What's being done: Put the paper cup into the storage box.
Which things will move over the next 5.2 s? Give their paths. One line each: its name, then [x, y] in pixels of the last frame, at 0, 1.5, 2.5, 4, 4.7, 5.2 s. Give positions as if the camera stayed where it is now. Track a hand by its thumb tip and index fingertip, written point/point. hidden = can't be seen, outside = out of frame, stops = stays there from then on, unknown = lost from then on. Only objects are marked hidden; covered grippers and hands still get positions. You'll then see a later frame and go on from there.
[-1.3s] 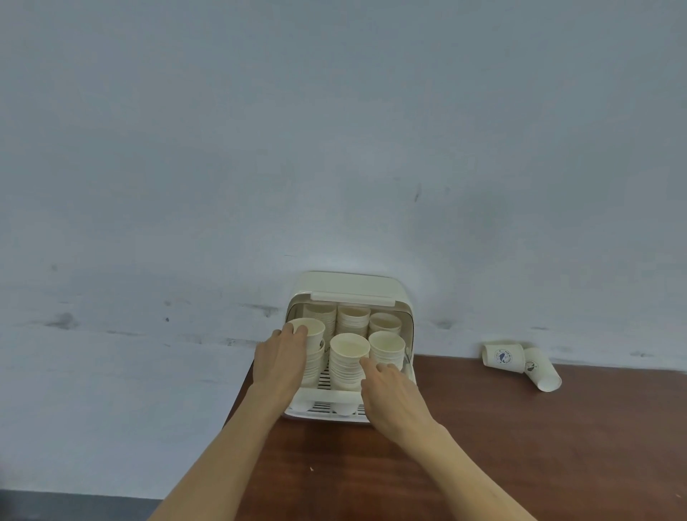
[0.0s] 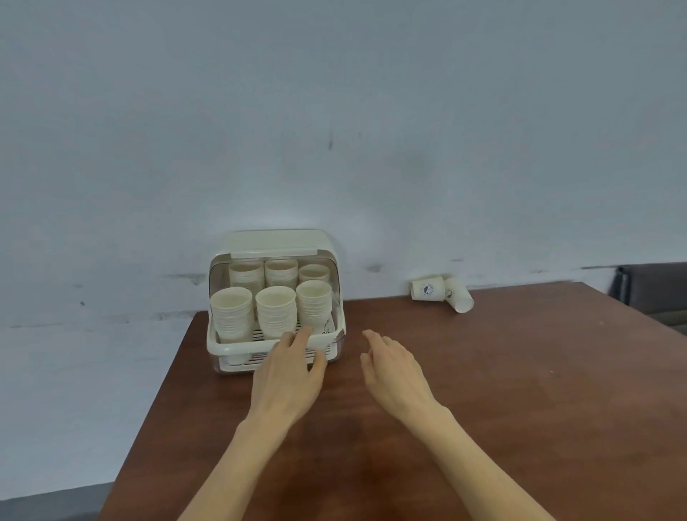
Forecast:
white paper cup with blue logo: [428, 289] [428, 289] [425, 280] [378, 282] [266, 307] [237, 303]
white paper cup with blue logo: [458, 295] [459, 291] [469, 297] [427, 287] [294, 261] [274, 293]
left hand: [321, 343]/[311, 317] [446, 301]/[441, 293] [438, 287]/[448, 271] [366, 280]/[366, 268] [254, 302]/[254, 301] [225, 296]/[225, 301]
right hand: [364, 347]/[363, 323] [473, 293]/[470, 284] [480, 281]/[476, 283] [438, 270]/[440, 278] [304, 254]/[301, 254] [284, 289]/[288, 297]

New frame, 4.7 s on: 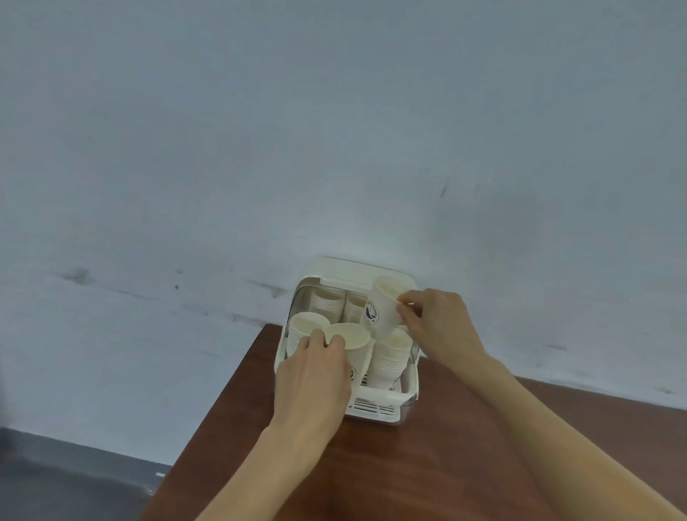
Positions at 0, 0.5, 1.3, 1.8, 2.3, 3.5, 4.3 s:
white paper cup with blue logo: [352, 350] [322, 336] [315, 310] [315, 324] [322, 320] stops
white paper cup with blue logo: [386, 305] [353, 331] [349, 335] [352, 330] [356, 327] stops
clear storage box lid with white handle: [350, 286] [350, 286] [350, 286] [350, 286] [350, 286] [361, 295] [355, 336]
left hand: [344, 342]/[341, 340] [315, 326]/[312, 330] [298, 311]/[304, 312] [303, 331]/[304, 329] [314, 330]/[312, 328] [312, 285]/[322, 285] [301, 349]/[311, 348]
right hand: [402, 302]/[396, 300] [365, 331]/[367, 341] [363, 347]/[367, 352] [365, 345]/[364, 344] [373, 348]/[367, 339] [407, 307]/[400, 297] [393, 375]/[391, 368]

